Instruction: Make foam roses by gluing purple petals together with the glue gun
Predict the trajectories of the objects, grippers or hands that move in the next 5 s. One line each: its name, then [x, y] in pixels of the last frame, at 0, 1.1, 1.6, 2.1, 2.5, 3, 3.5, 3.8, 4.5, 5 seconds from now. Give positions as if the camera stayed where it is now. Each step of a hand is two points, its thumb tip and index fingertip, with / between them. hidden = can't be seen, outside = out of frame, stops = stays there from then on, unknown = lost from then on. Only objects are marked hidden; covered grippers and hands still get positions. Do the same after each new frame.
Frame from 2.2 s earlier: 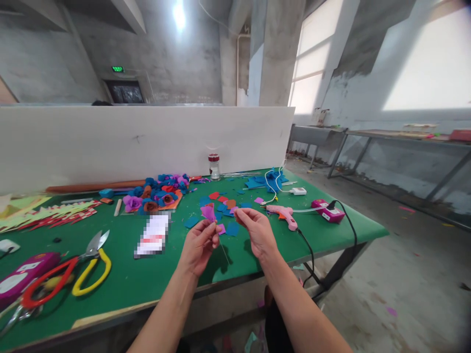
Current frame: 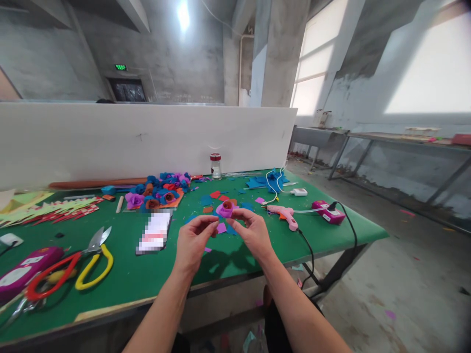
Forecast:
purple foam rose with brown center: [226, 209] [228, 220] [224, 223] [222, 220] [220, 222] [219, 223] [223, 218] [222, 219] stops
left hand: [220, 223]/[219, 220] [206, 216]/[216, 218] [209, 219]/[208, 221] [208, 217]/[213, 219] [213, 218]/[215, 223] [213, 217]/[215, 226] [218, 221]/[218, 232] [216, 221]/[218, 231] stops

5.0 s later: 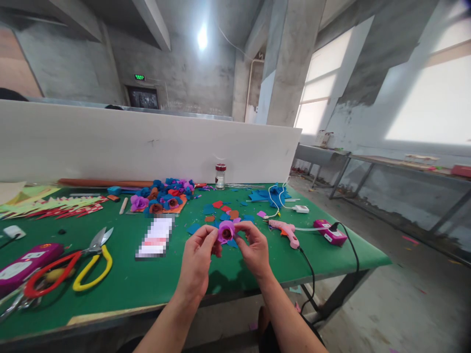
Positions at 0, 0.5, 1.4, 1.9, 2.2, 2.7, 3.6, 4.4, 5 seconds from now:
purple foam rose with brown center: [226, 231] [229, 228] [231, 223] [220, 225] [214, 222] [213, 231] [222, 235] [225, 234] [227, 236]
left hand: [221, 230]/[221, 239] [222, 228]/[223, 240] [228, 232]/[227, 230] [232, 234]/[227, 226] [226, 231]/[223, 227] [216, 233]/[220, 229] [217, 235]/[224, 232] [221, 236]/[226, 233] [220, 236]/[228, 233]
right hand: [235, 235]/[233, 229] [237, 232]/[236, 225] [230, 234]/[235, 221] [226, 236]/[233, 222] [223, 238]/[222, 233] [237, 227]/[234, 229] [231, 233]/[231, 240] [234, 231]/[232, 236] [235, 236]/[232, 240]

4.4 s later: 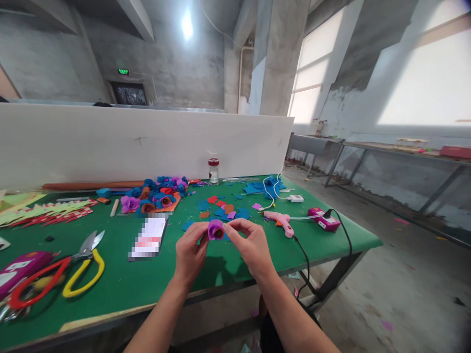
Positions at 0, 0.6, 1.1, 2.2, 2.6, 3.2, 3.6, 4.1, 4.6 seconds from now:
right hand: [224, 226]/[223, 232] [226, 231]/[224, 235] [226, 231]/[224, 235] [229, 226]/[225, 232] [224, 234]/[223, 232] [226, 235]/[226, 231] [230, 230]/[225, 230] [229, 235]/[226, 234] [229, 234]/[227, 239]

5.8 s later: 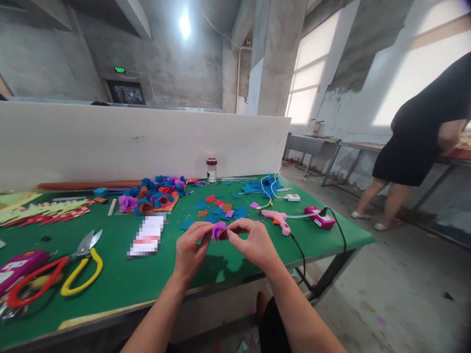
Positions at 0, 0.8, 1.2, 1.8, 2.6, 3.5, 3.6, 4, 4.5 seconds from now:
purple foam rose with brown center: [219, 231] [204, 217] [207, 217] [215, 231] [195, 217] [171, 212] [176, 215] [195, 220] [212, 222]
purple foam petal: [229, 214] [229, 214] [229, 214] [229, 214] [229, 214] [228, 213] [229, 212] [230, 216] [231, 232]
left hand: [213, 232]/[219, 228] [215, 227]/[215, 225] [217, 227]/[216, 226] [214, 231]/[215, 227] [203, 224]/[200, 217] [197, 218]/[198, 215] [199, 218]/[199, 214] [217, 219]/[216, 221] [227, 231]/[224, 235]
right hand: [228, 233]/[223, 236] [233, 219]/[232, 226] [218, 229]/[217, 223] [218, 229]/[215, 228] [244, 213]/[242, 210] [228, 215]/[229, 212] [230, 213]/[230, 212] [234, 215]/[234, 216] [235, 230]/[235, 227]

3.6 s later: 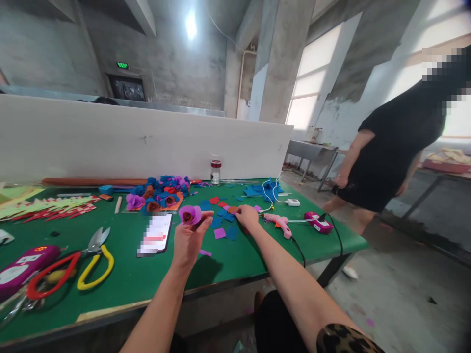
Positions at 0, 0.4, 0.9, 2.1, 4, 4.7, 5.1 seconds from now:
purple foam rose with brown center: [190, 215] [207, 220] [222, 223] [232, 232] [229, 225] [233, 237] [236, 242]
pink hot glue gun: [280, 222] [280, 222] [280, 222] [280, 222] [286, 213] [275, 238] [277, 244]
purple foam petal: [235, 214] [239, 218] [242, 233] [244, 235] [236, 249] [234, 256] [234, 257]
left hand: [211, 218]/[211, 215] [228, 220]/[226, 222] [237, 232]/[233, 235] [247, 242]/[242, 237] [232, 244]/[232, 247] [230, 255]/[229, 257] [230, 257]/[228, 260]
right hand: [235, 214]/[235, 214] [242, 217]/[241, 218] [245, 231]/[244, 229] [248, 235]/[249, 239] [285, 226]/[287, 224] [278, 250]/[273, 246] [279, 259]/[276, 251]

